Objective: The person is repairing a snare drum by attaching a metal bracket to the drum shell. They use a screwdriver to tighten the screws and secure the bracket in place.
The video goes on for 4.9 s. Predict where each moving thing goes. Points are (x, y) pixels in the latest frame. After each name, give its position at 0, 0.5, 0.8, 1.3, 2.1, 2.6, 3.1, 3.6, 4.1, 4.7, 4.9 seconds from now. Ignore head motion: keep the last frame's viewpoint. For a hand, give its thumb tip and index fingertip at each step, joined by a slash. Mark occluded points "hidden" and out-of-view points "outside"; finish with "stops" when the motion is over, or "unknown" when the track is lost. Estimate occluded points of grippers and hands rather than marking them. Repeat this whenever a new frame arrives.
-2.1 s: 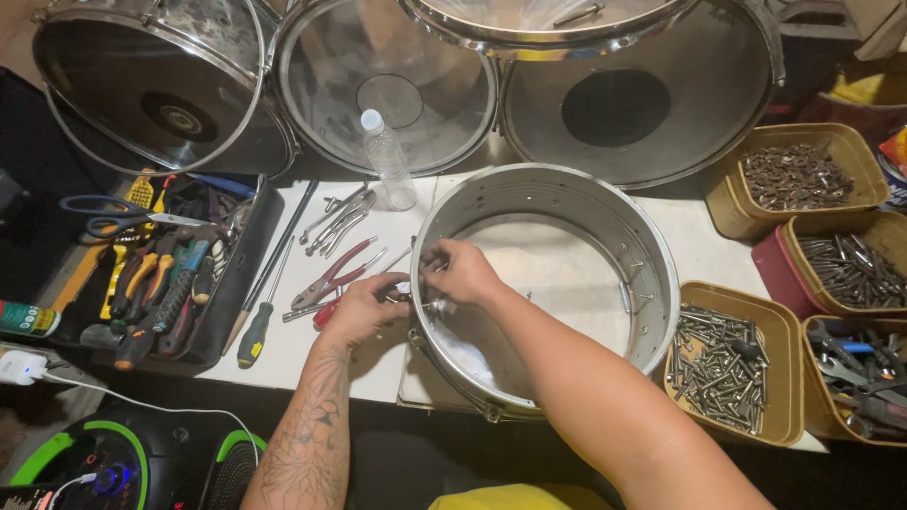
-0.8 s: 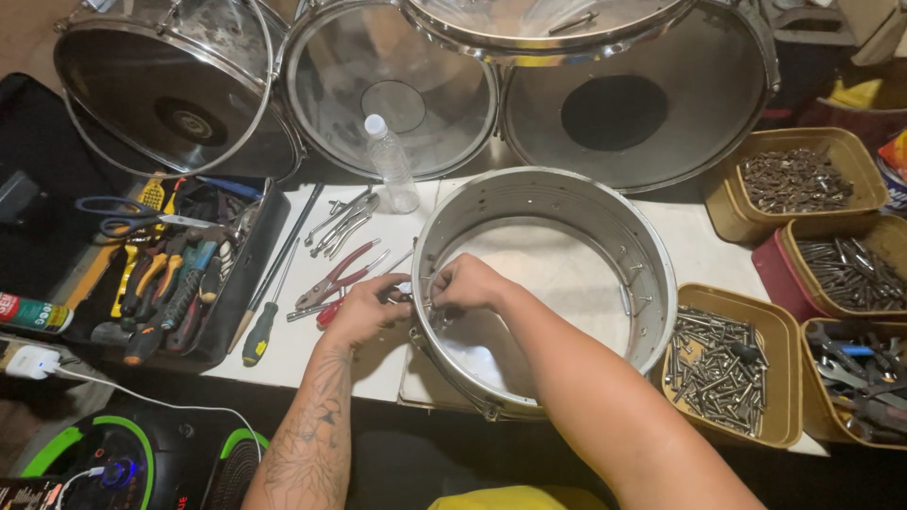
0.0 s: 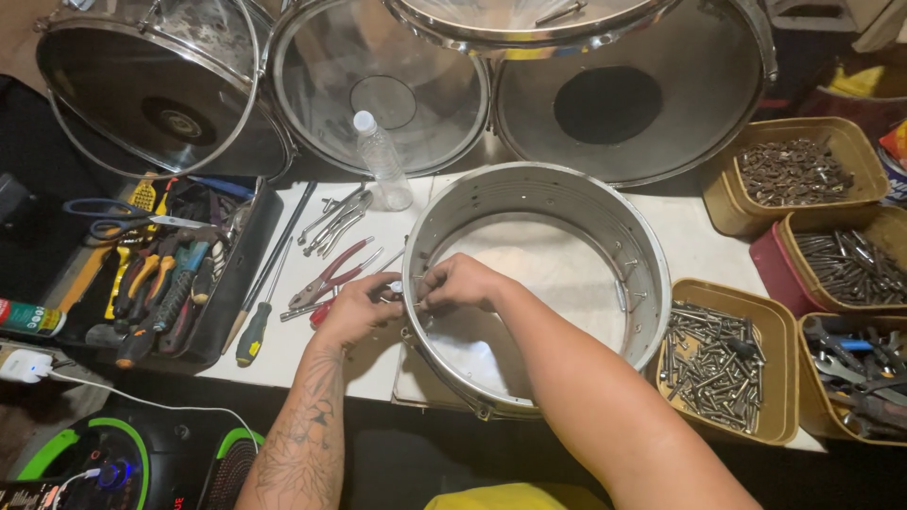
left hand: (405, 311)/(400, 278) (406, 312)/(399, 277) (405, 312)/(400, 278) (408, 314)/(402, 279) (414, 313)/(405, 279) (412, 314)/(406, 280) (412, 313)/(408, 279) stops
right hand: (420, 311)/(418, 301) (422, 313)/(419, 299) (419, 312)/(417, 300) (514, 209)/(517, 201) (469, 253)/(465, 250) (511, 380)/(509, 376) (535, 278)/(534, 276) (573, 330)/(574, 328) (427, 271)/(434, 264) (431, 279)/(437, 262) (426, 283)/(431, 266)

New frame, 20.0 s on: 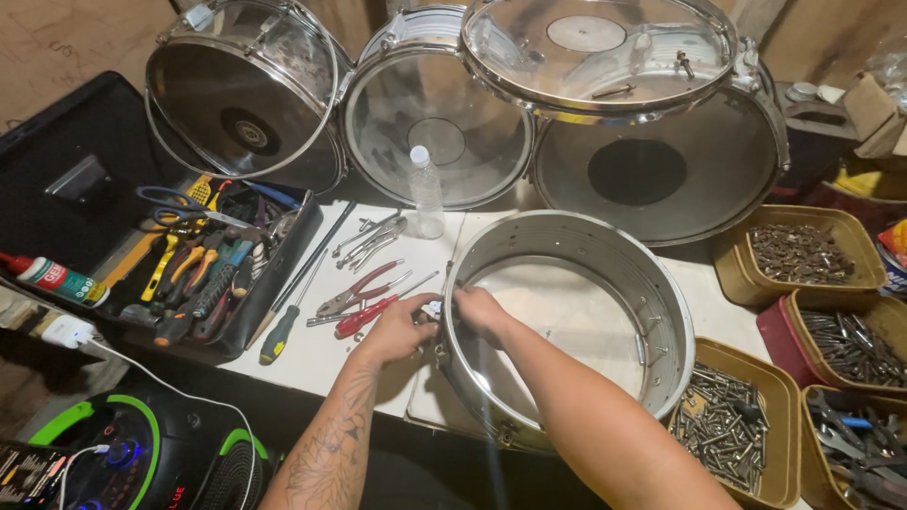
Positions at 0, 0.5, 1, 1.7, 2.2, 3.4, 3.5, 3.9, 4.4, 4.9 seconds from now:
chrome metal bracket: (432, 309) (434, 309) (433, 308) (430, 309) (429, 330) stops
left hand: (439, 337)/(445, 304) (441, 336)/(448, 302) (440, 337)/(447, 303) (438, 334)/(445, 302) (344, 385)/(345, 371) (119, 450)/(115, 434) (113, 447)/(114, 432) (117, 444)/(112, 435) (121, 444)/(110, 431) (126, 436)/(110, 427)
right hand: (440, 295)/(446, 303) (443, 292)/(446, 303) (448, 295)/(446, 307) (449, 297)/(448, 309) (487, 340)/(498, 332) (493, 343)/(502, 351) (496, 344)/(501, 350) (483, 344)/(498, 351) stops

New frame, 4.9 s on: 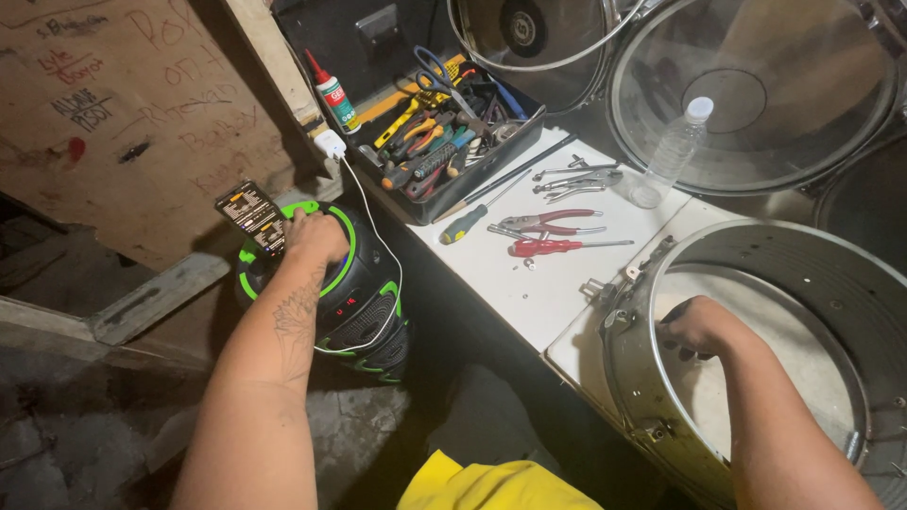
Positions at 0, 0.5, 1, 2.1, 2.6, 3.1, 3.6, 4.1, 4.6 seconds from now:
left hand: (337, 244)/(328, 232) (341, 242)/(330, 234) (430, 240)/(428, 229) (666, 302)/(624, 278) stops
right hand: (660, 336)/(668, 353) (660, 334)/(668, 352) (673, 309)/(680, 310) (633, 304)/(643, 307) (638, 309)/(637, 298) (629, 315)/(632, 303) (634, 310)/(632, 302) stops

